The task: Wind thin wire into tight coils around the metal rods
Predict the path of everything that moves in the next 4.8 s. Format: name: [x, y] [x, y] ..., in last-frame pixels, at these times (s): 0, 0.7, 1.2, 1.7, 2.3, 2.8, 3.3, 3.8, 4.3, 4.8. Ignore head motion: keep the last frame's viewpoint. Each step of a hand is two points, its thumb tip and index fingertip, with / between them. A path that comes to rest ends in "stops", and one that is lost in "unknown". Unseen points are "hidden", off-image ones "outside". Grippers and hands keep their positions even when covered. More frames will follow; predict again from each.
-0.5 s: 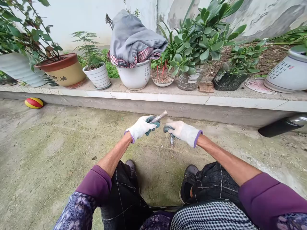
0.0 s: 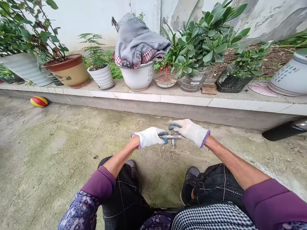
metal rod with wire coil near one end: [157, 137] [151, 138] [149, 129] [151, 139] [145, 139] [143, 130] [148, 141] [142, 129] [147, 130] [147, 136]
metal rod wrapped in silver wire: [173, 139] [173, 139] [173, 139] [173, 139] [173, 139] [173, 139] [173, 139] [173, 139] [171, 143] [177, 146]
left hand: [166, 144]/[165, 142] [160, 141]/[160, 141] [158, 131]/[159, 129] [160, 146]/[160, 145] [154, 141]/[153, 139] [154, 131]/[154, 130] [155, 148]/[155, 144] [152, 131]/[152, 130] [157, 133]/[157, 131] unknown
right hand: [173, 128]/[171, 131] [170, 134]/[170, 136] [165, 133]/[164, 137] [165, 133]/[165, 137] [163, 137]/[163, 140] [161, 133]/[160, 136] [163, 133]/[162, 137] [161, 137]/[161, 140] [163, 132]/[163, 136] [167, 130]/[165, 132]

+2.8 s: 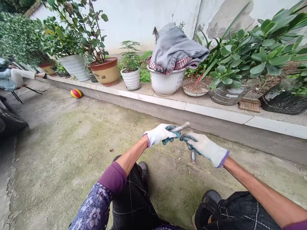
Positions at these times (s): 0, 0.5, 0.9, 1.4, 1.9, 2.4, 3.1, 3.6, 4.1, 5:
metal rod with wire coil near one end: [168, 133] [171, 145] [165, 132] [171, 134] [170, 140] [169, 145] [168, 136] [176, 138] [168, 145] hidden
metal rod wrapped in silver wire: [193, 154] [193, 154] [193, 154] [194, 153] [201, 159] [204, 161] [205, 163] [206, 163] [212, 170] [214, 175]
left hand: [180, 136]/[179, 136] [179, 154]/[178, 150] [177, 137]/[175, 136] [183, 139]/[182, 138] unknown
right hand: [186, 140]/[184, 144] [189, 141]/[186, 144] [185, 145]/[184, 148] [189, 140]/[187, 144] [193, 139]/[189, 141] [191, 145]/[189, 148] [188, 143]/[186, 147] [192, 138]/[190, 143] [191, 142]/[189, 146] [193, 139]/[190, 144]

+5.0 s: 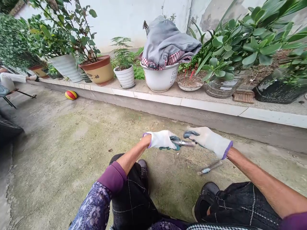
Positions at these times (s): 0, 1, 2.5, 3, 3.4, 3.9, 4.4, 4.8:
metal rod with wire coil near one end: hidden [168, 131] hidden [171, 142] [176, 143] [174, 140] [177, 151] [165, 134]
metal rod wrapped in silver wire: [210, 168] [213, 174] [211, 179] [212, 175] [212, 175] [212, 175] [212, 175] [213, 183]
right hand: [187, 135]/[185, 139] [185, 135]/[184, 139] [187, 135]/[186, 139] [186, 138]/[188, 142] [190, 138]/[191, 142] [188, 135]/[186, 138] [186, 146]/[189, 150] [185, 137]/[185, 140]

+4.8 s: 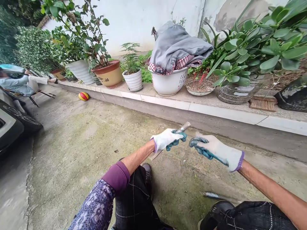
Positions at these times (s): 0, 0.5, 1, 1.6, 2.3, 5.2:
metal rod with wire coil near one end: [170, 140] [184, 153] [175, 152] [169, 145] [169, 141] [181, 141]
metal rod wrapped in silver wire: [221, 198] [216, 197] [214, 194] [212, 193] [202, 192] [202, 192]
left hand: [185, 137]/[185, 141] [198, 164]/[191, 162] [187, 159]/[182, 158] [181, 148]/[179, 145] [183, 147]/[179, 146] [192, 147]/[188, 147]
right hand: [191, 145]/[191, 148] [196, 146]/[199, 151] [192, 146]/[192, 150] [189, 148]/[191, 152] [190, 146]/[190, 149] [200, 154]/[199, 157]

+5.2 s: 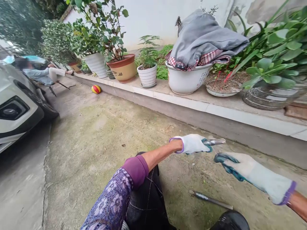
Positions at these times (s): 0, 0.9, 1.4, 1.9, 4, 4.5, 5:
metal rod with wire coil near one end: [198, 142] [190, 158] [191, 153] hidden [199, 141] [211, 138] [213, 132]
left hand: [211, 151]/[205, 151] [202, 166]/[198, 164] [207, 161]/[201, 160] unknown
right hand: [219, 160]/[216, 162] [218, 157]/[217, 160] [215, 157]/[214, 161] [219, 152]/[213, 152] [229, 154]/[226, 157] [233, 150]/[227, 152] [216, 142]/[216, 137]

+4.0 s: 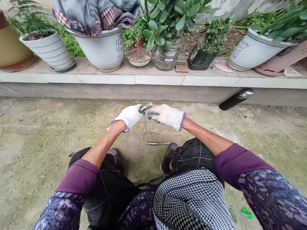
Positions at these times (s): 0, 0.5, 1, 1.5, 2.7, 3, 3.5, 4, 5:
metal rod with wire coil near one end: [131, 116] [136, 110] [136, 104] [143, 97] [140, 100] [143, 96] [144, 97] [140, 101] [141, 105]
left hand: [143, 112]/[140, 110] [147, 111]/[147, 107] [137, 92]/[133, 88] [134, 96]/[133, 95] [133, 93]/[134, 94] [135, 92]/[134, 96] [140, 101]/[136, 103] [137, 98]/[134, 101] [138, 100]/[136, 102]
right hand: [150, 116]/[150, 120] [153, 112]/[151, 115] [141, 112]/[141, 107] [146, 105]/[147, 104] [145, 109]/[146, 108] [150, 103]/[149, 96] [149, 104]/[148, 99] [148, 109]/[147, 104] [146, 110]/[145, 108]

